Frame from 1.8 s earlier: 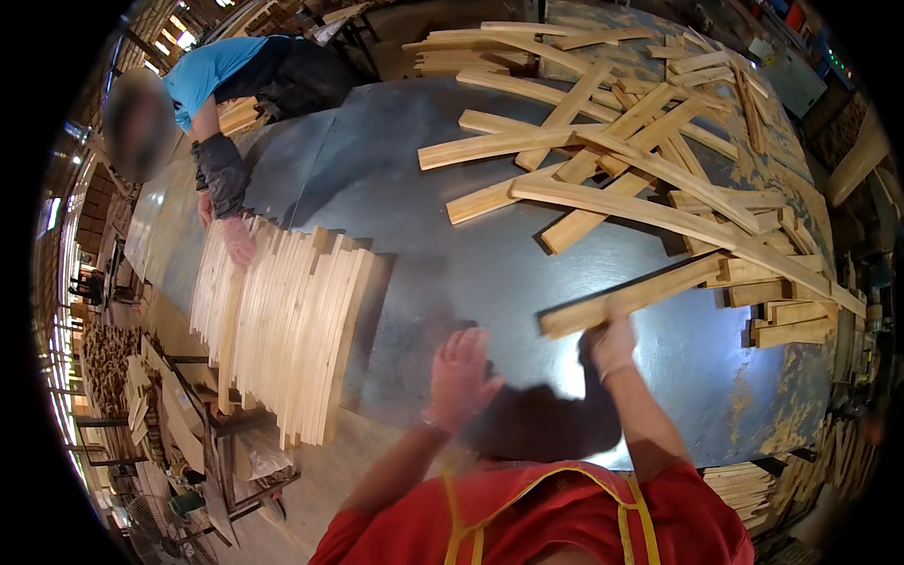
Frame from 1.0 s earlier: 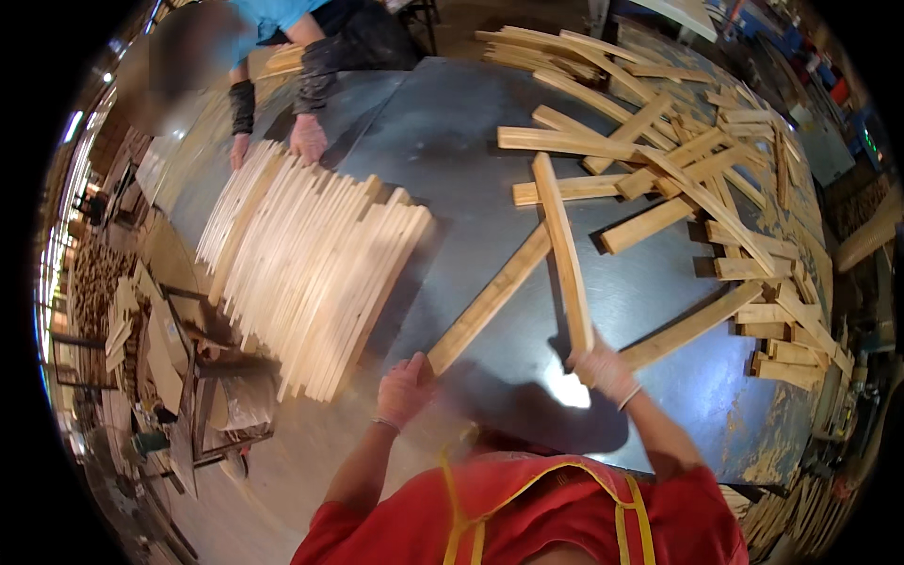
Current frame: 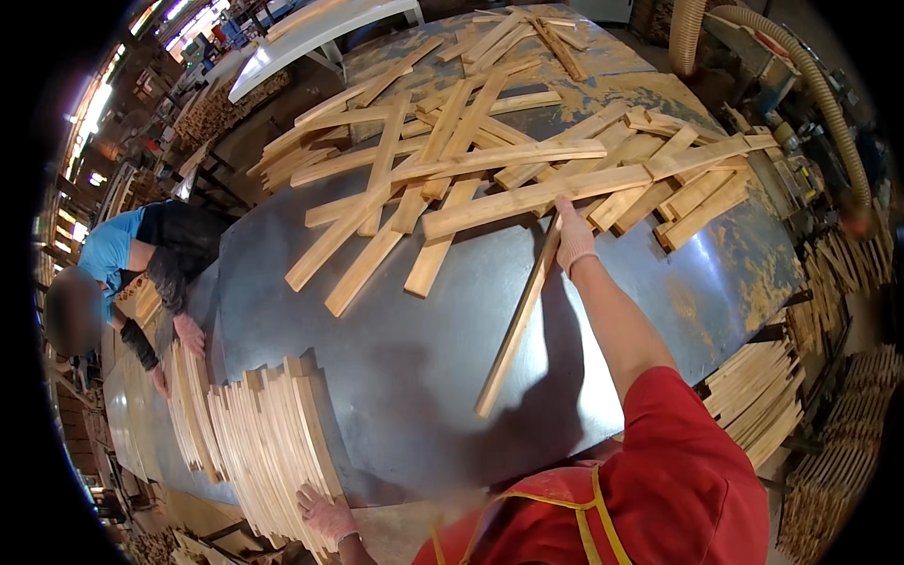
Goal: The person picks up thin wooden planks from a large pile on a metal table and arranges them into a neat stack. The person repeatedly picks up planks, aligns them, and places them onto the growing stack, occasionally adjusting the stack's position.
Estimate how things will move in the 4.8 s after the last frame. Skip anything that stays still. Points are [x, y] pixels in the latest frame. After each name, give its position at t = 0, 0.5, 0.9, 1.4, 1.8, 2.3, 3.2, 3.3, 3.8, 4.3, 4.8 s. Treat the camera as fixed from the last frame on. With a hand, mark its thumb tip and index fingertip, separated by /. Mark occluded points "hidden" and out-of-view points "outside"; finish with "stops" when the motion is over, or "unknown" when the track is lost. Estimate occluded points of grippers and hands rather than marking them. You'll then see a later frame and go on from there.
thin wooden plank: [307, 438] [313, 462] [313, 462] hidden hidden hidden hidden hidden hidden hidden hidden
thin wooden plank: [318, 435] [323, 460] [323, 460] hidden hidden hidden hidden hidden hidden hidden hidden
thin wooden plank: [520, 314] [475, 327] [450, 394] [326, 454] [329, 459] hidden hidden hidden hidden hidden hidden
thin wooden plank: hidden [510, 303] [510, 303] [510, 303] [510, 303] [510, 303] [510, 303] [510, 303] [510, 303] [510, 303] [525, 347]
thin wooden plank: [537, 198] [537, 198] [537, 198] [478, 218] [484, 327] [384, 400] hidden hidden hidden hidden hidden
thin wooden plank: [501, 157] [501, 157] [501, 157] [501, 157] [501, 157] [488, 243] [772, 364] [775, 385] hidden hidden hidden
thin wooden plank: hidden hidden hidden hidden hidden [586, 265] [526, 359] [537, 339] [540, 341] [367, 411] hidden
left hand: [337, 493]/[307, 483] [447, 427]/[414, 404] [446, 473]/[422, 446] [348, 482]/[320, 471] [477, 415]/[439, 379] [406, 478]/[387, 457] [500, 425]/[468, 388] [510, 420]/[480, 383] [507, 402]/[475, 379] [378, 454]/[353, 434] [493, 427]/[474, 402]
right hand: [558, 198]/[562, 206] [502, 314]/[510, 302] [448, 392]/[453, 389] [482, 233]/[469, 207] [469, 264]/[447, 231] [522, 269]/[518, 240] [742, 379]/[751, 375] [757, 387]/[764, 384] [733, 356]/[728, 362] [672, 279]/[680, 275] [513, 448]/[505, 418]

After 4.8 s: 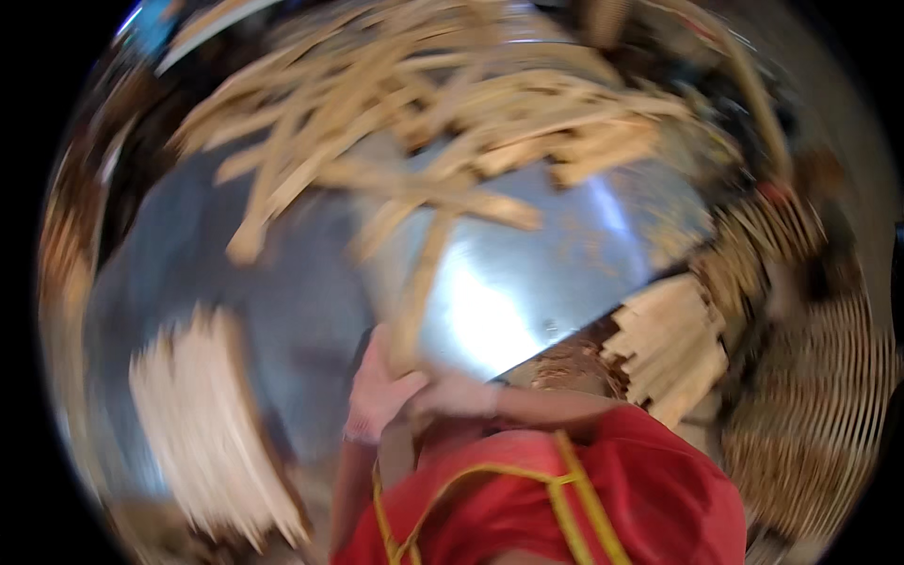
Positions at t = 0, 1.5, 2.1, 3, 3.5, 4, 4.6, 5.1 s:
thin wooden plank: [421, 290] [267, 413] hidden hidden hidden hidden hidden hidden
thin wooden plank: [431, 194] [357, 344] [266, 415] hidden hidden hidden hidden hidden
thin wooden plank: hidden [427, 321] [427, 321] [392, 293] [378, 364] [276, 402] hidden hidden
thin wooden plank: hidden [436, 236] [436, 236] [409, 228] [365, 371] [269, 413] hidden hidden
small bunch of wooden planks: hidden hidden [531, 212] [502, 159] [392, 341] [285, 394] hidden hidden
pair of wooden planks: hidden hidden hidden hidden hidden hidden [603, 178] [448, 246]
left hand: [396, 373]/[375, 350] [306, 465]/[276, 454] [311, 441]/[279, 426] [374, 343]/[346, 304] [390, 444]/[401, 434] [321, 436]/[288, 427] [381, 356]/[348, 320] [461, 293]/[443, 280]
right hand: [419, 392]/[407, 364] [344, 347]/[359, 345] [518, 203]/[540, 193] [504, 190]/[516, 159] [387, 382]/[377, 376] [335, 449]/[322, 437] [583, 156]/[610, 153] [592, 161]/[598, 173]

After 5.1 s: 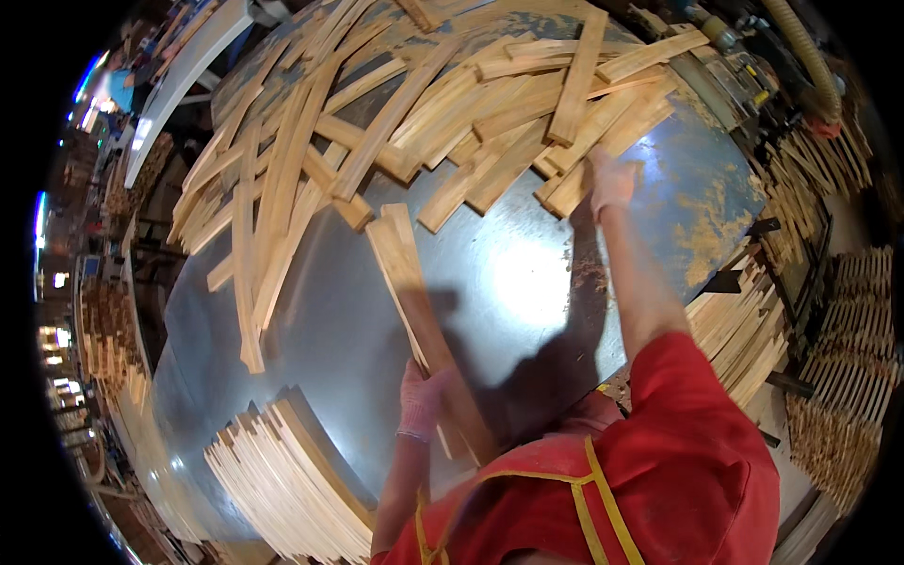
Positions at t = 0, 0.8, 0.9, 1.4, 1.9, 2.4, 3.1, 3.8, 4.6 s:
pair of wooden planks: [424, 325] [339, 479] [339, 479] hidden hidden hidden hidden hidden hidden
thin wooden plank: [607, 153] [394, 394] [377, 406] [341, 472] hidden hidden hidden hidden hidden
thin wooden plank: hidden hidden [323, 176] [356, 147] [375, 287] [280, 447] [305, 499] stops
thin wooden plank: hidden hidden hidden hidden hidden hidden [412, 346] [446, 335] [358, 459]
thin wooden plank: hidden hidden hidden hidden [308, 220] [308, 220] [308, 220] [302, 240] [362, 246]
left hand: [450, 369]/[434, 350] [415, 443]/[378, 428] [408, 443]/[374, 429] [375, 450]/[343, 438] [419, 381]/[417, 366] [338, 513]/[321, 508] [433, 460]/[391, 438] [443, 398]/[413, 382] [420, 496]/[390, 491]
right hand: [594, 155]/[608, 164] [434, 440]/[424, 451] [428, 441]/[414, 441] [422, 146]/[426, 151] [464, 252]/[453, 239] [446, 237]/[416, 225] [412, 316]/[376, 286] [375, 193]/[347, 162] [392, 483]/[391, 458]

